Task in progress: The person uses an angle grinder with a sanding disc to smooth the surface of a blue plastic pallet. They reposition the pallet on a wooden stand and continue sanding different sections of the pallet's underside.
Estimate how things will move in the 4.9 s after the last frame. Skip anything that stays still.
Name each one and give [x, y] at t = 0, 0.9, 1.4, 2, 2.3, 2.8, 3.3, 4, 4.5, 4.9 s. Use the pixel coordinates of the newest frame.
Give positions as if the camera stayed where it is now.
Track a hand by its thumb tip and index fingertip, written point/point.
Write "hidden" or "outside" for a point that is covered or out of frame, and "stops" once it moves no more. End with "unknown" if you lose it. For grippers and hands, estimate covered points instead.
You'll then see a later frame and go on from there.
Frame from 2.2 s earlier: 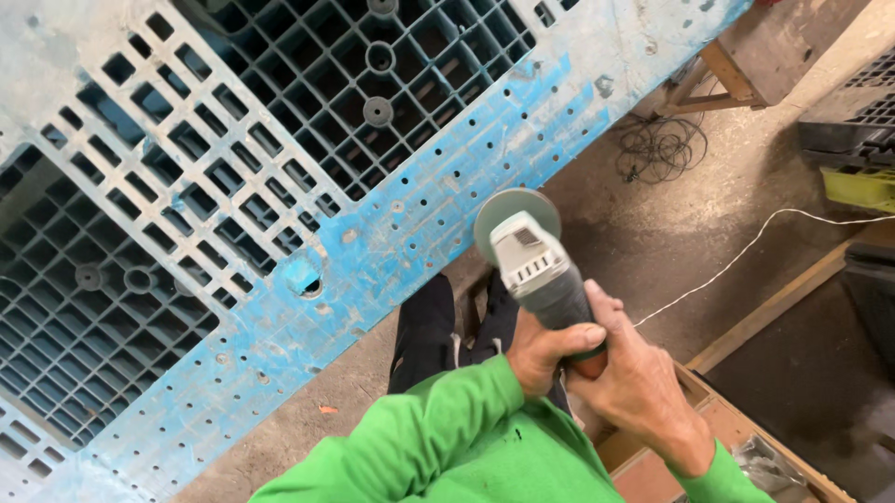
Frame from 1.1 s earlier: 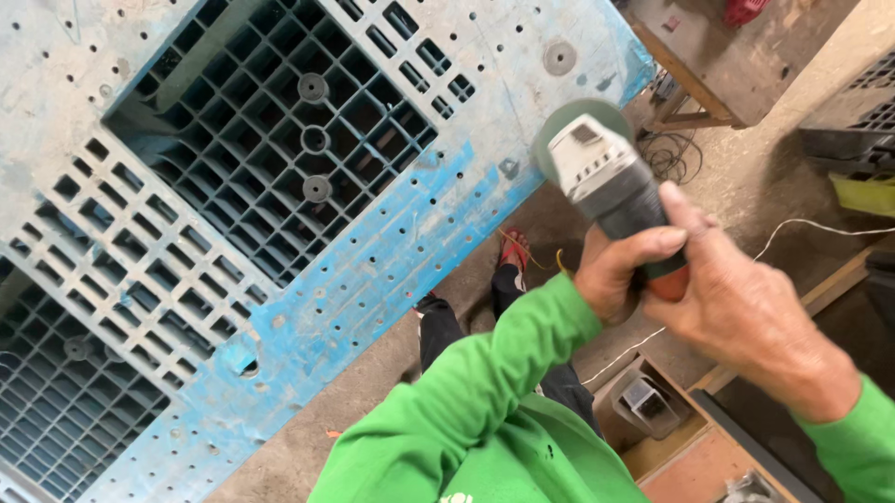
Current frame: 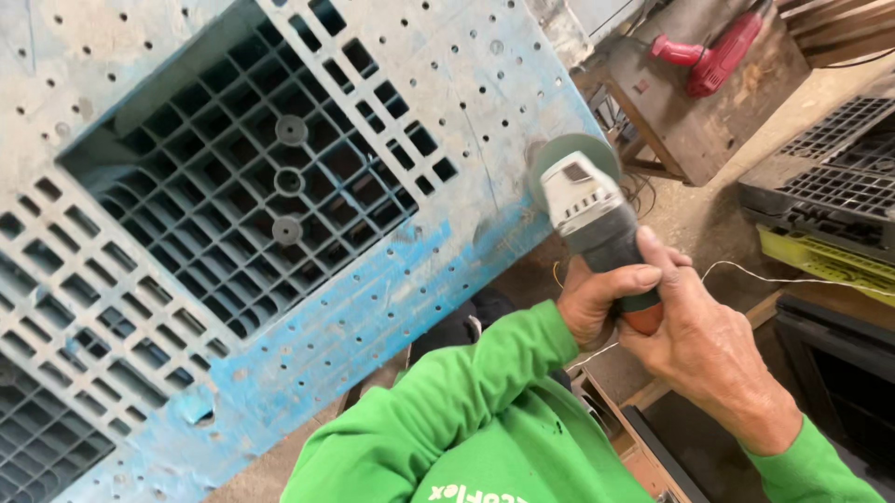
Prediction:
angle grinder with sanding disc: [597, 226] [579, 225] [582, 160] [633, 174] [622, 186] [574, 133] outside outside [569, 42] [544, 9]
left hand: [645, 272]/[662, 259] [637, 242]/[635, 227] [664, 169]/[651, 154] [699, 152]/[689, 131] [691, 159]/[676, 136] [661, 115]/[652, 88] outside outside [646, 10]/outside outside
right hand: [623, 327]/[650, 231] [639, 314]/[635, 202] [676, 234]/[641, 129] [729, 218]/[670, 114] [723, 218]/[643, 126] [702, 174]/[615, 86] outside outside [677, 77]/outside [643, 55]/outside

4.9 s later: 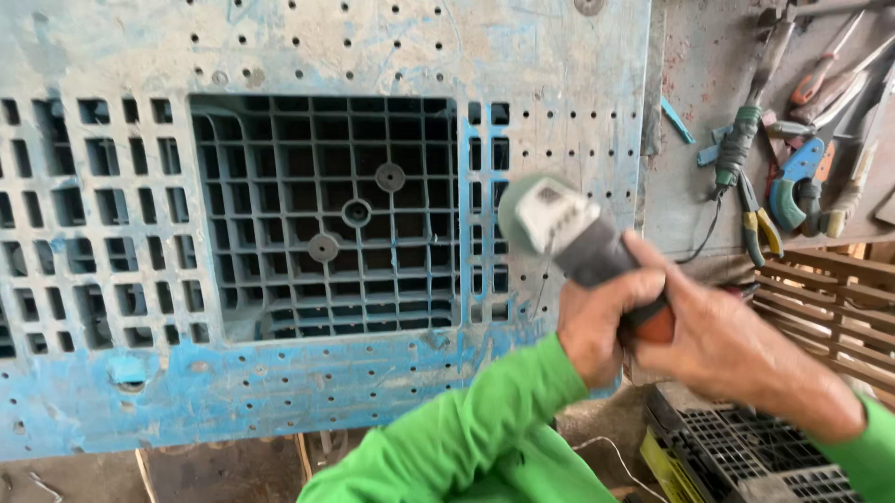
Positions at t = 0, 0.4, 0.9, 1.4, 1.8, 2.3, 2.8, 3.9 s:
angle grinder with sanding disc: [582, 246] [619, 131] [611, 211] [590, 243] [606, 166] [615, 192] [611, 282] [686, 333]
left hand: [649, 277]/[645, 254] [673, 175]/[683, 163] [676, 252]/[688, 229] [664, 280]/[674, 244] [678, 203]/[680, 176] [684, 237]/[689, 207] [687, 317]/[692, 280] [791, 375]/[790, 325]
right hand: [631, 339]/[643, 215] [651, 257]/[683, 131] [664, 314]/[663, 193] [671, 325]/[642, 220] [678, 263]/[672, 152] [680, 291]/[682, 180] [683, 367]/[660, 256] [780, 401]/[730, 301]

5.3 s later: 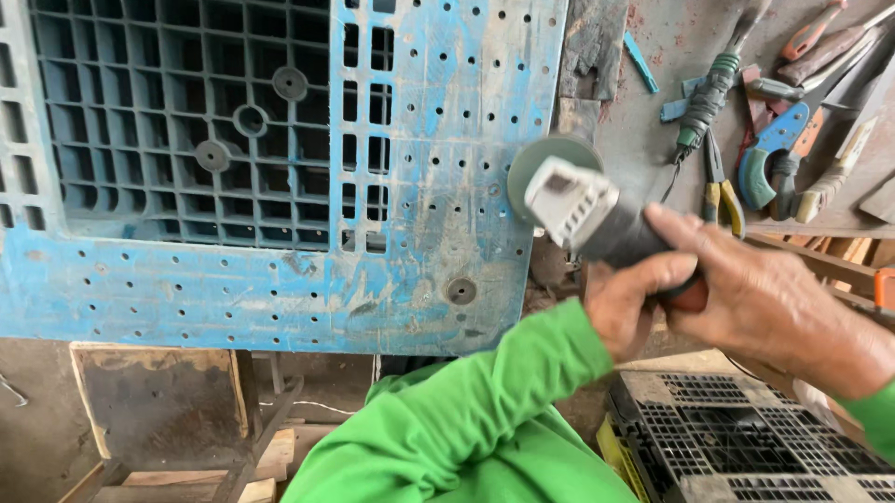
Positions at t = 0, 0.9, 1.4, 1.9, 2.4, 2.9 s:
angle grinder with sanding disc: [598, 221] [483, 210] [407, 212] [382, 193] [371, 189] [326, 251]
left hand: [683, 261]/[686, 237] [553, 264]/[569, 247] [467, 245]/[479, 196] [430, 204]/[458, 176] [417, 222]/[440, 202] [372, 289]/[397, 269]
right hand: [671, 312]/[668, 206] [557, 325]/[530, 200] [496, 296]/[451, 177] [469, 269]/[443, 166] [432, 276]/[423, 163] [370, 358]/[379, 237]

